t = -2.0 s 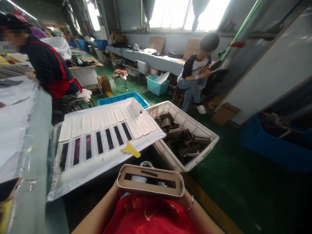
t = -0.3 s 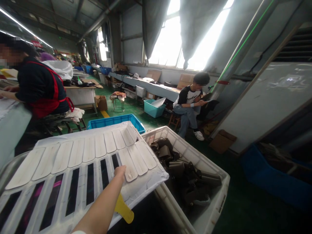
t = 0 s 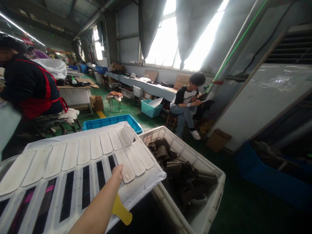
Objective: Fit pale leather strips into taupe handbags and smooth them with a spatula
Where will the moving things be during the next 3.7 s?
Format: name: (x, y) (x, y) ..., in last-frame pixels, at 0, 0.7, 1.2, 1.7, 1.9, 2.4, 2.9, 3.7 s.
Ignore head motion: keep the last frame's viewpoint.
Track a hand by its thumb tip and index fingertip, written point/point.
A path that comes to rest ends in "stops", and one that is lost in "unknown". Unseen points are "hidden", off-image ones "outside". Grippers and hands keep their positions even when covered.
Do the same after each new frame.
pale leather strip with dark lining pouch: (125, 165) (121, 164) (122, 160) (110, 201) hidden outside outside outside
left hand: (123, 163)/(121, 165) (119, 168)/(122, 169) (120, 162)/(122, 162) (101, 199)/(103, 200) unknown

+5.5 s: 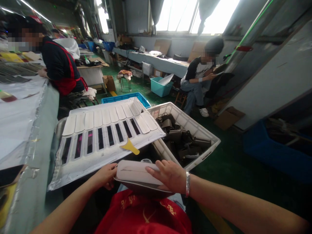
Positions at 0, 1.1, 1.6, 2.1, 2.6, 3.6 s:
taupe handbag shell: (142, 187) (142, 188) (134, 190) (142, 189) (136, 188) (134, 185)
pale leather strip with dark lining pouch: (139, 174) (142, 172) (141, 176) (150, 174) (145, 177) (141, 171)
left hand: (122, 168)/(124, 168) (126, 161)/(127, 158) unknown
right hand: (157, 188)/(145, 167) (150, 191)/(144, 166) (182, 179)/(181, 163) (178, 194)/(172, 183) (179, 195)/(171, 177) (182, 189)/(174, 171)

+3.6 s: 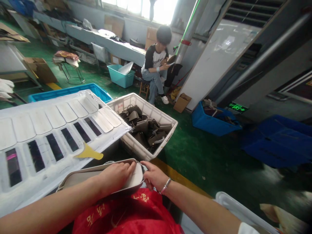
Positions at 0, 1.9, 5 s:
taupe handbag shell: (102, 192) (108, 192) (109, 190)
pale leather strip with dark lining pouch: (100, 180) (108, 181) (109, 181)
left hand: (126, 174)/(136, 165) (59, 191)/(51, 202) (66, 184)/(63, 196)

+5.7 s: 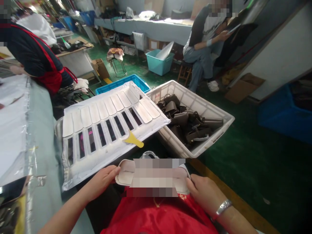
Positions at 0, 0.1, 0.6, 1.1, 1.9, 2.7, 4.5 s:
taupe handbag shell: (153, 186) (154, 186) (153, 186) (152, 187) (150, 182) (144, 188) hidden
pale leather strip with dark lining pouch: (153, 176) (154, 176) (153, 176) (152, 176) (153, 177) (143, 178) hidden
left hand: (121, 167)/(118, 179) (122, 169)/(117, 180) (123, 169)/(118, 178) (118, 166)/(121, 175) (153, 188)/(154, 181) (174, 195)/(181, 182) unknown
right hand: (187, 177)/(191, 189) (187, 178)/(191, 189) (188, 179)/(190, 188) (188, 179)/(191, 188) (190, 183)/(193, 192) (188, 177)/(191, 192) unknown

